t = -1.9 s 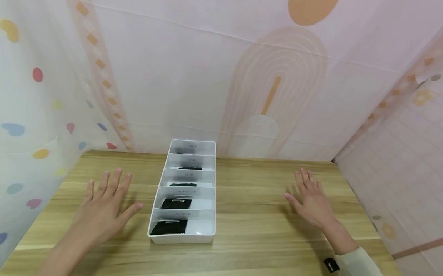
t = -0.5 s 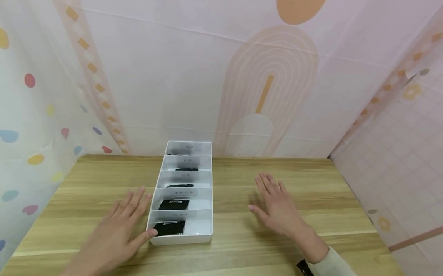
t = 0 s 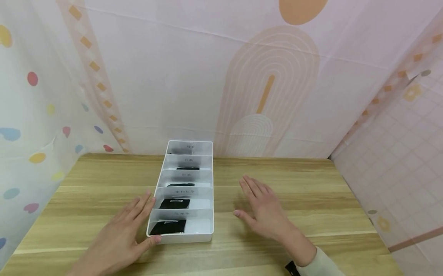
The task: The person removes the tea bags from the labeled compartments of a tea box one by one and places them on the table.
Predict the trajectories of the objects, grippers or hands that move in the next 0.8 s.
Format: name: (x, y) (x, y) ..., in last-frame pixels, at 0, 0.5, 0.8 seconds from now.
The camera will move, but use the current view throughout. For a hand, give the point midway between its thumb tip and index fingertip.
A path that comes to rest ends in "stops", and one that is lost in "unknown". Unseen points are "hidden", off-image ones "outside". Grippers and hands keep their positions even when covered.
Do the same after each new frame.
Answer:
right hand: (226, 194) (207, 203) (196, 208)

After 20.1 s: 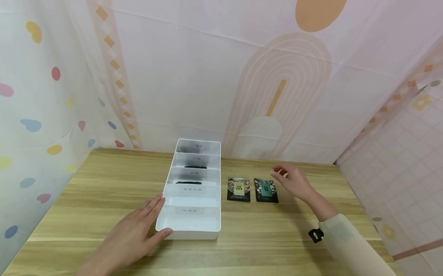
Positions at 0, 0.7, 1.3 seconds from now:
right hand: (260, 170) (249, 169) unknown

